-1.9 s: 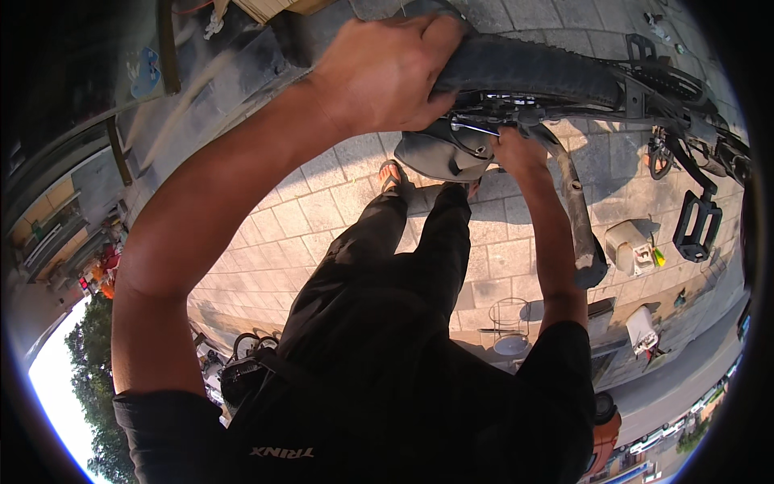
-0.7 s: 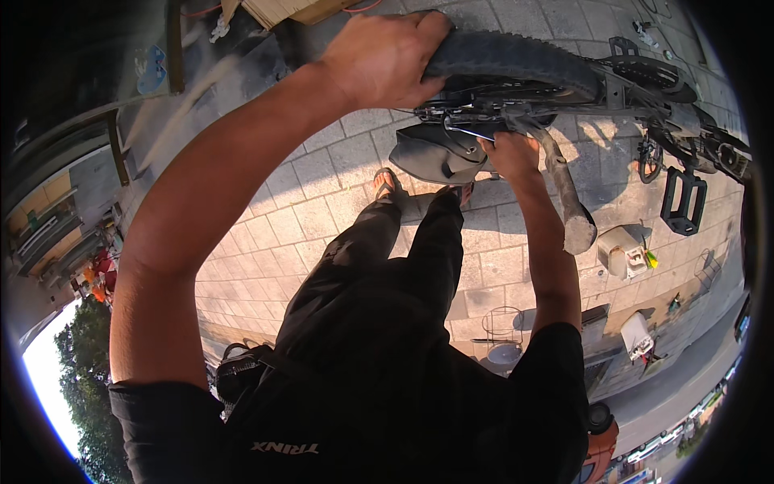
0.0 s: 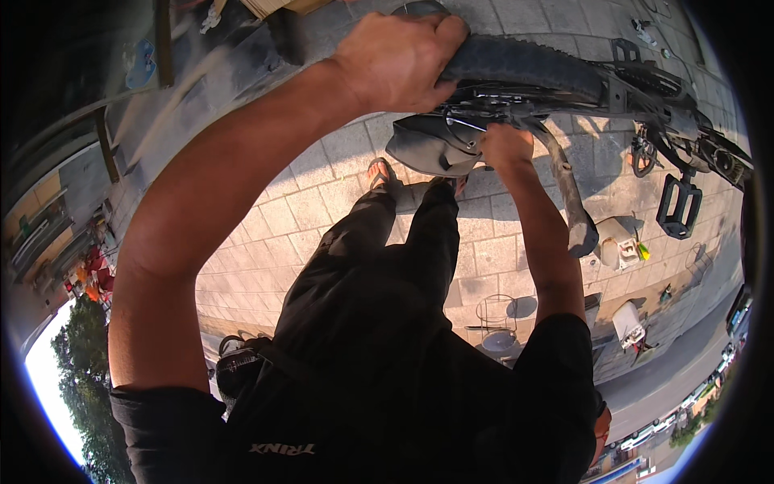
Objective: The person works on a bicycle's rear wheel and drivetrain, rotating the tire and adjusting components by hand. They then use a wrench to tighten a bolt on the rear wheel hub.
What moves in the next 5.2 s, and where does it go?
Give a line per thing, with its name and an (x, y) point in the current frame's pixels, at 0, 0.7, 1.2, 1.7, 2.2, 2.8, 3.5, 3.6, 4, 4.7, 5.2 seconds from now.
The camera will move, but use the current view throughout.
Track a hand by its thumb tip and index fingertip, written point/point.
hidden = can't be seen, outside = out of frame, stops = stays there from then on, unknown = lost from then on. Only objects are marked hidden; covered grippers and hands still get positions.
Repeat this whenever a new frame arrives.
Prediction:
left hand: (446, 78)/(443, 38) (434, 87)/(440, 43) (445, 86)/(458, 38) (451, 84)/(475, 35) (444, 82)/(471, 37) (452, 89)/(464, 37) (465, 79)/(472, 42) (464, 78)/(471, 40) (464, 78)/(471, 39) (462, 86)/(469, 45) (457, 93)/(470, 51)
right hand: (485, 137)/(491, 141) (481, 138)/(486, 135) (481, 149)/(483, 147) (478, 153)/(482, 149) (479, 139)/(484, 137) (480, 141)/(484, 140) (491, 144)/(497, 143) (491, 142)/(498, 140) (493, 144)/(493, 135) (481, 142)/(487, 146) (485, 144)/(491, 143)

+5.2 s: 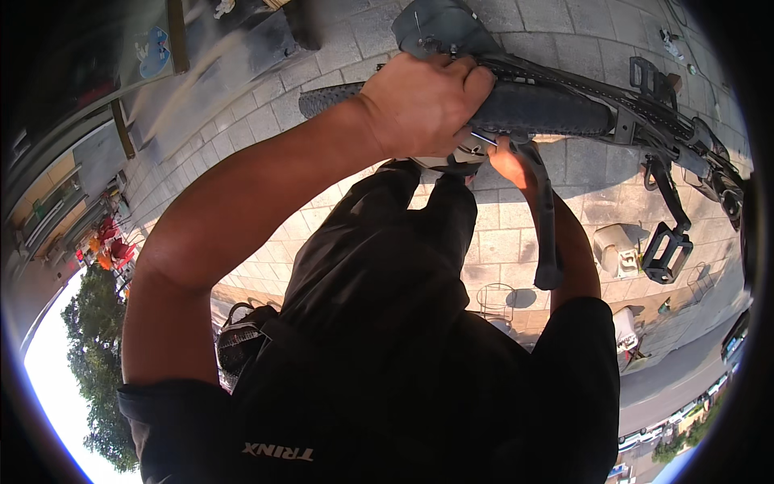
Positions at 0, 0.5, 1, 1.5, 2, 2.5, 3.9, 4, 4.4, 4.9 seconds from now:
silver open-end wrench: (486, 140) (483, 139) (484, 130) (521, 183) (471, 252) (427, 202) (347, 61) (335, 54) (352, 37) (393, 20)
left hand: (459, 118)/(475, 79) (460, 118)/(483, 75) (470, 109)/(479, 69) (477, 100)/(479, 62) (453, 116)/(456, 62) (334, 100)/(339, 61) (520, 116)/(549, 138) (498, 114)/(537, 133) (332, 70)/(345, 101) (441, 84)/(435, 164)
right hand: (493, 147)/(499, 146) (492, 148)/(495, 145) (493, 141)/(497, 137) (520, 191)/(532, 197) (465, 256)/(457, 265) (410, 219)/(405, 217) (322, 58)/(327, 69) (308, 48)/(311, 59) (340, 36)/(333, 43) (375, 11)/(374, 19)

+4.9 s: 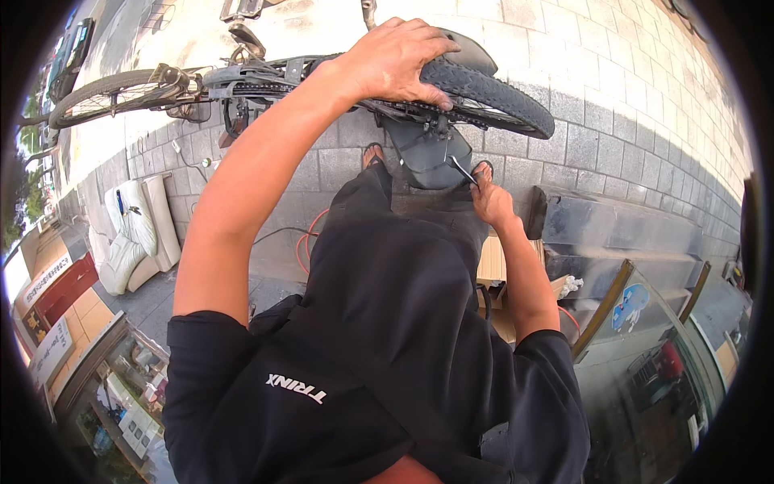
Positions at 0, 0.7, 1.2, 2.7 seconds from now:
silver open-end wrench: (466, 173) (433, 150) (440, 148) (441, 151)
left hand: (441, 98)/(457, 45) (440, 87)/(471, 60) (447, 93)/(479, 63) (465, 100)/(492, 74)
right hand: (475, 185)/(479, 180) (432, 160)/(438, 168) (440, 149)/(446, 153) (438, 152)/(446, 159)

